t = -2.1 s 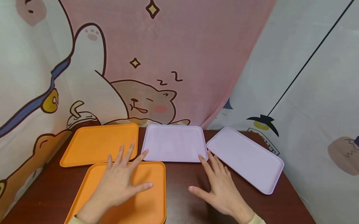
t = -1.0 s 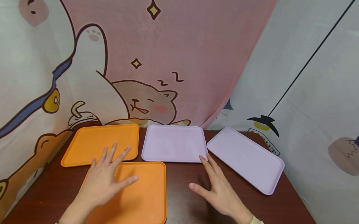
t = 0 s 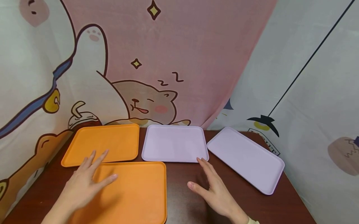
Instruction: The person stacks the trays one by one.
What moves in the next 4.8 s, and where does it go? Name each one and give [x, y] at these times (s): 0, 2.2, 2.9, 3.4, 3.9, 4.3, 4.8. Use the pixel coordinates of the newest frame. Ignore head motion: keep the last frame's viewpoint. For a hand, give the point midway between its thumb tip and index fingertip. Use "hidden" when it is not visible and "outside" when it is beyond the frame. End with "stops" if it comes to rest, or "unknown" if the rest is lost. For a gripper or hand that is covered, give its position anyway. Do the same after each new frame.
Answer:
orange tray: [124, 193] [124, 193] [123, 193] [126, 191] [133, 188] [139, 186] [148, 185]
right hand: [197, 170] [176, 178] [171, 182] [172, 184] [181, 181] [188, 178] [196, 177]

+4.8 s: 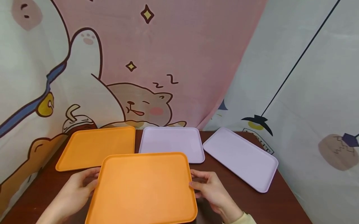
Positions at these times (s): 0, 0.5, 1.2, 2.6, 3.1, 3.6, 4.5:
orange tray: [144, 186] [152, 184] [165, 186] [172, 189] [173, 191] stops
left hand: [103, 174] [112, 173] [128, 172] [137, 176] [138, 178] [138, 181] [139, 182]
right hand: [192, 177] [200, 176] [213, 178] [216, 183] [216, 185] [216, 187] [214, 187]

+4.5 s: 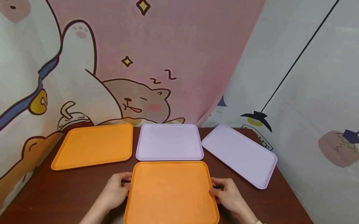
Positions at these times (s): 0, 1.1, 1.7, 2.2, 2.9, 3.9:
left hand: [137, 181] [136, 179] [135, 178] [134, 164] [139, 147] [142, 145]
right hand: [213, 185] [214, 187] [217, 184] [220, 169] [212, 149] [208, 152]

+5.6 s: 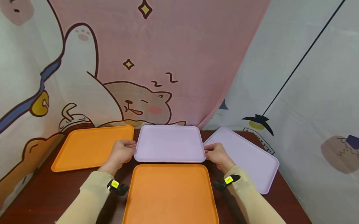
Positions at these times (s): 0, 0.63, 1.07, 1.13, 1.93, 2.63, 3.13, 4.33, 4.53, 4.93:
lavender tray: [170, 143] [171, 145] [172, 147] [172, 148] [171, 157] [172, 164] [172, 172] [173, 186] [172, 188] [173, 190]
left hand: [139, 147] [140, 150] [139, 152] [139, 152] [135, 162] [134, 170] [133, 178] [133, 192] [133, 194] [133, 196]
right hand: [207, 153] [211, 154] [214, 157] [214, 157] [217, 167] [221, 178] [222, 185] [223, 201] [223, 204] [224, 205]

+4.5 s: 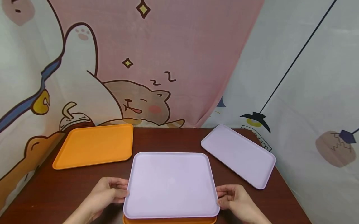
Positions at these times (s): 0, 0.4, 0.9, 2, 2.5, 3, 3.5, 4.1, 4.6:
lavender tray: [171, 184] [171, 186] [171, 187] [170, 189] stops
left hand: [133, 189] [133, 192] [133, 194] [133, 197] stops
right hand: [221, 199] [221, 200] [220, 202] [219, 204] stops

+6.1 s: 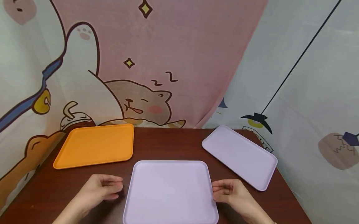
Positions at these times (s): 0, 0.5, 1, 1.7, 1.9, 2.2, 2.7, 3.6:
left hand: [126, 185] [116, 176] [101, 170] [87, 164] [84, 163] [81, 163] [71, 161] [60, 159]
right hand: [216, 192] [207, 187] [194, 181] [184, 169] [182, 167] [178, 163] [169, 159] [161, 154]

